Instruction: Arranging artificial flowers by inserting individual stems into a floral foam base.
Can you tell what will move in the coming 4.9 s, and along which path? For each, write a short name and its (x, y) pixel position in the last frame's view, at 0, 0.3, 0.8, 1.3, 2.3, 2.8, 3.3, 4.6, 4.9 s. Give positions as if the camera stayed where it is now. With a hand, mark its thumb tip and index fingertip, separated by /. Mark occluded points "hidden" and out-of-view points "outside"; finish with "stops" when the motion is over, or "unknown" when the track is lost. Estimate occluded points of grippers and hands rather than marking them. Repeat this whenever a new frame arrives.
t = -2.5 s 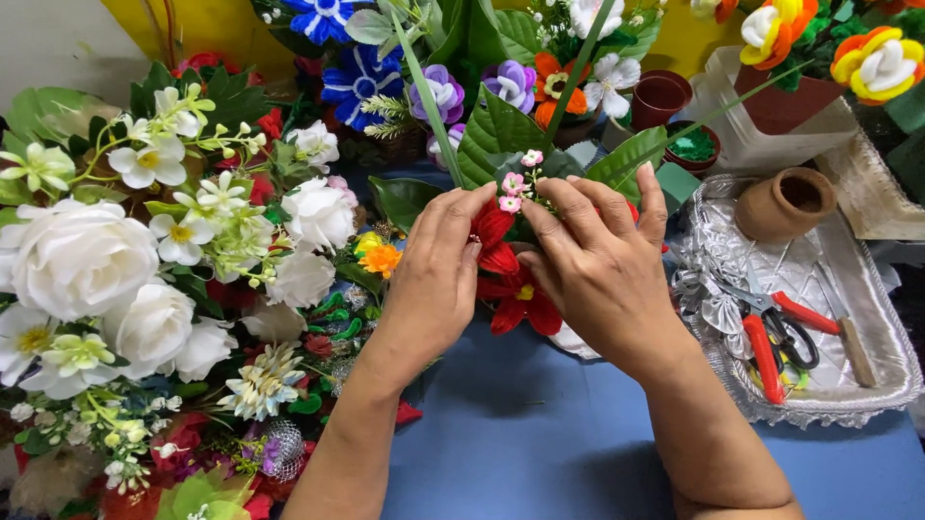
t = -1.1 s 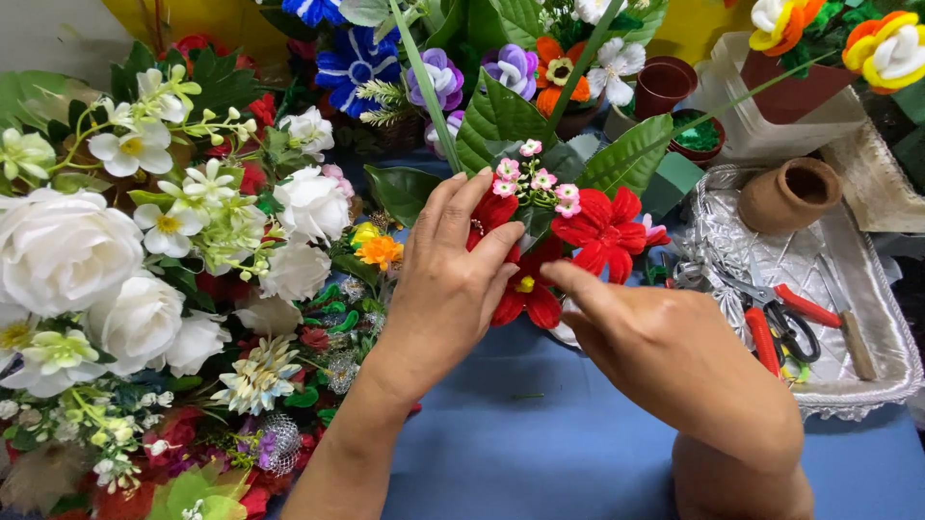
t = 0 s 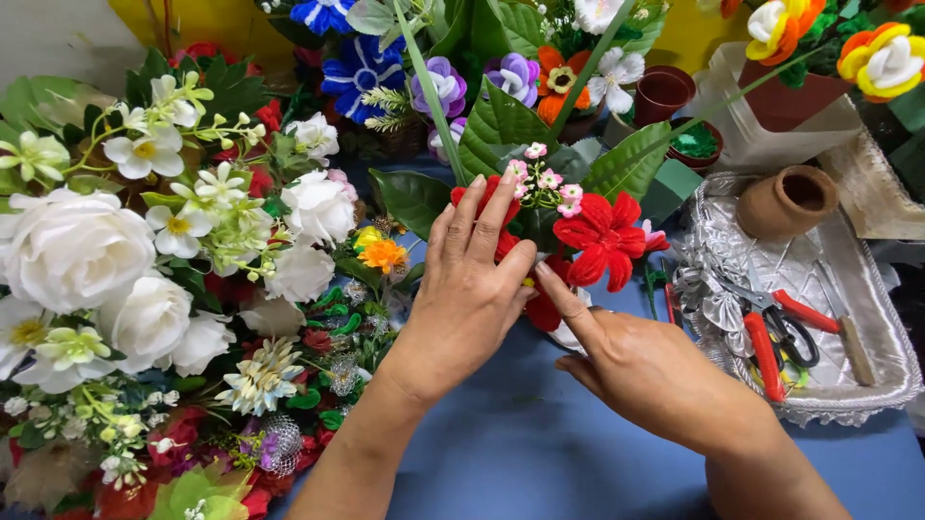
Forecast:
left hand: (524, 278)/(523, 262) (520, 274)/(523, 263) (519, 278)/(514, 268) (517, 272)/(509, 281) (517, 282)/(514, 274) (525, 266)/(518, 191) (509, 245)/(495, 172) (454, 205)/(400, 140) (427, 199)/(362, 151)
right hand: (562, 368)/(541, 265) (556, 330)/(545, 252) (555, 325)/(542, 244) (565, 297)/(548, 235) (597, 338)/(578, 298) (609, 349)/(600, 290) (657, 236)/(662, 195) (671, 180)/(676, 147) (644, 230)/(645, 212)

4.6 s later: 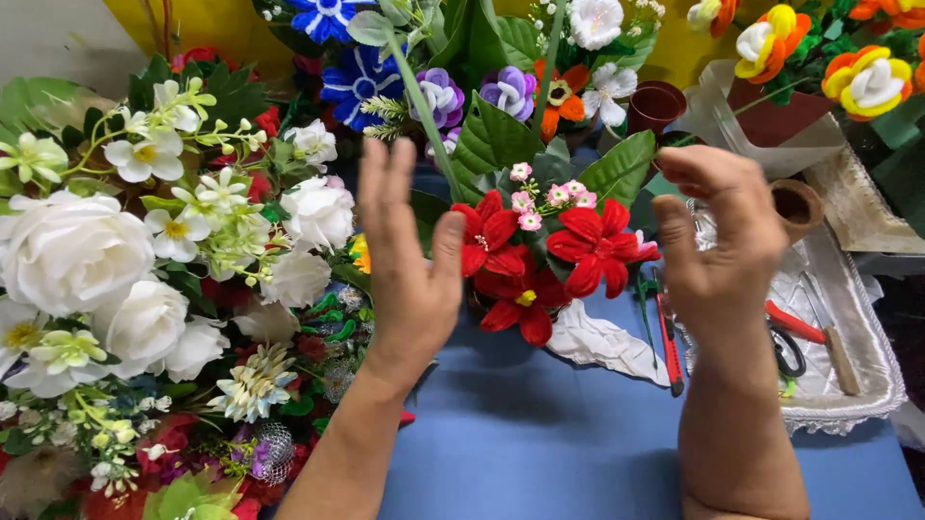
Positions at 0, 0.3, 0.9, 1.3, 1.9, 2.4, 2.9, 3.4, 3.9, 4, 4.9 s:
left hand: (454, 210)/(402, 146) (427, 204)/(363, 156) (405, 201)/(357, 168) (353, 206)/(380, 184) (456, 274)/(464, 263) (467, 274)/(468, 243) (493, 273)/(475, 240) (493, 288)/(477, 247) (502, 291)/(495, 273) (504, 292)/(499, 279) (488, 277)/(486, 240)
right hand: (665, 190)/(670, 158) (637, 238)/(639, 221) (614, 247)/(611, 219) (675, 230)/(666, 219) (568, 296)/(597, 288) (536, 312)/(540, 283) (513, 314)/(518, 286) (509, 305)/(514, 277) (514, 302)/(516, 277) (516, 304)/(519, 277) (511, 293)/(510, 264)

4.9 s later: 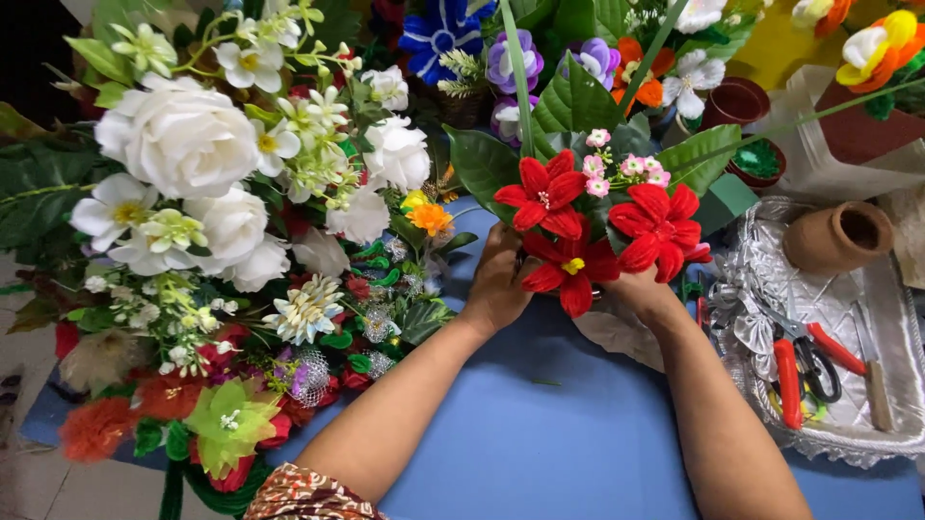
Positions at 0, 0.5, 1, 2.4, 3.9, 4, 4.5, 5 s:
right hand: (559, 271)/(561, 244) (566, 265)/(569, 235) (587, 260)/(592, 228) (609, 279)/(612, 247) (603, 302)/(610, 270) (600, 296)/(612, 256) (581, 298)/(604, 250) (579, 305)/(603, 260)

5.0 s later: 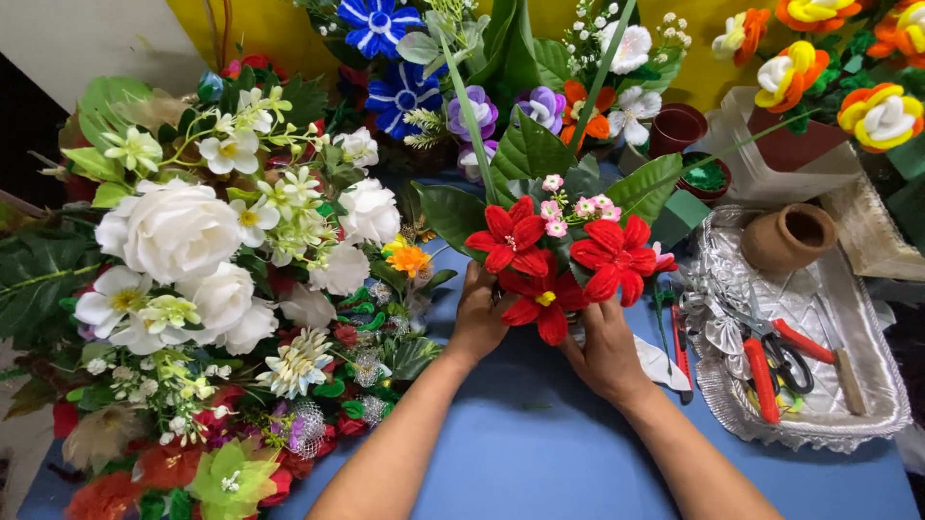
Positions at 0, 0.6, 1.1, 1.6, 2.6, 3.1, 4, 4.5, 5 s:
right hand: (555, 326)/(572, 282) (555, 329)/(575, 280) (551, 339)/(580, 283) (585, 327)/(601, 326) (564, 331)/(570, 288) stops

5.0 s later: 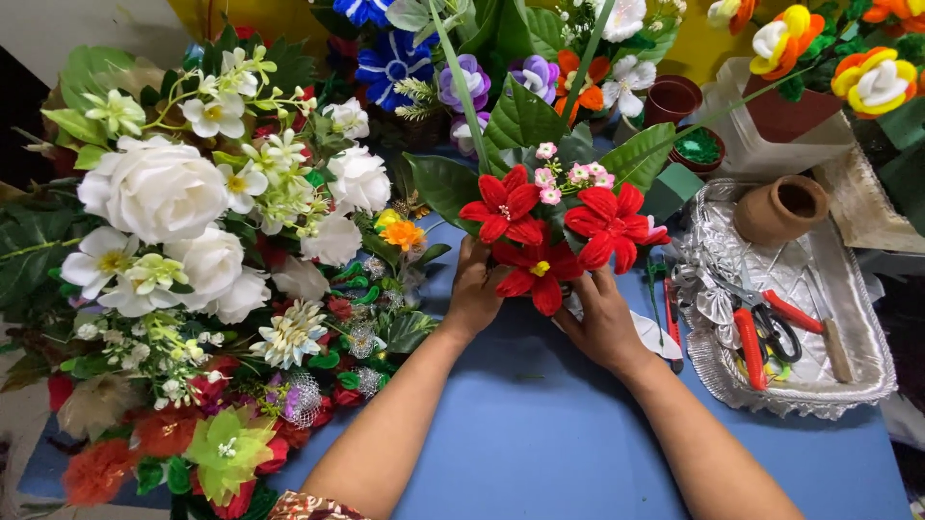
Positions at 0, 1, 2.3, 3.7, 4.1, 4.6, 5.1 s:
white rose bouquet: (194, 207) (194, 207) (194, 207) (194, 207) (194, 207) (194, 161) (212, 152)
small orange flower with leaves: (403, 235) (403, 235) (445, 248) (442, 238) stops
left hand: (506, 258)/(503, 229) (503, 263)/(483, 224) (453, 312)/(436, 288) (264, 367)/(180, 336) (115, 369)/(51, 294) (132, 284)/(102, 205) (187, 291)/(98, 185)

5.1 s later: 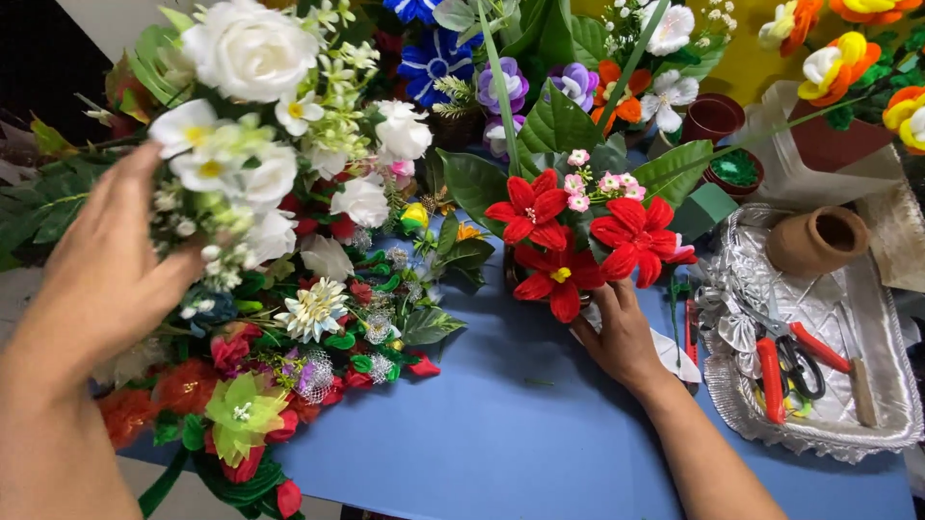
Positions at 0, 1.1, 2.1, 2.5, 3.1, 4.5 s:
white rose bouquet: (260, 127) (243, 141) stops
dark red rose: (233, 348) (192, 339) (143, 348) (214, 352) stops
left hand: (224, 255)/(156, 147) (181, 358)/(170, 376) (119, 367)/(120, 365) (146, 371)/(150, 352) (163, 384)/(120, 365) (422, 269)/(439, 246)

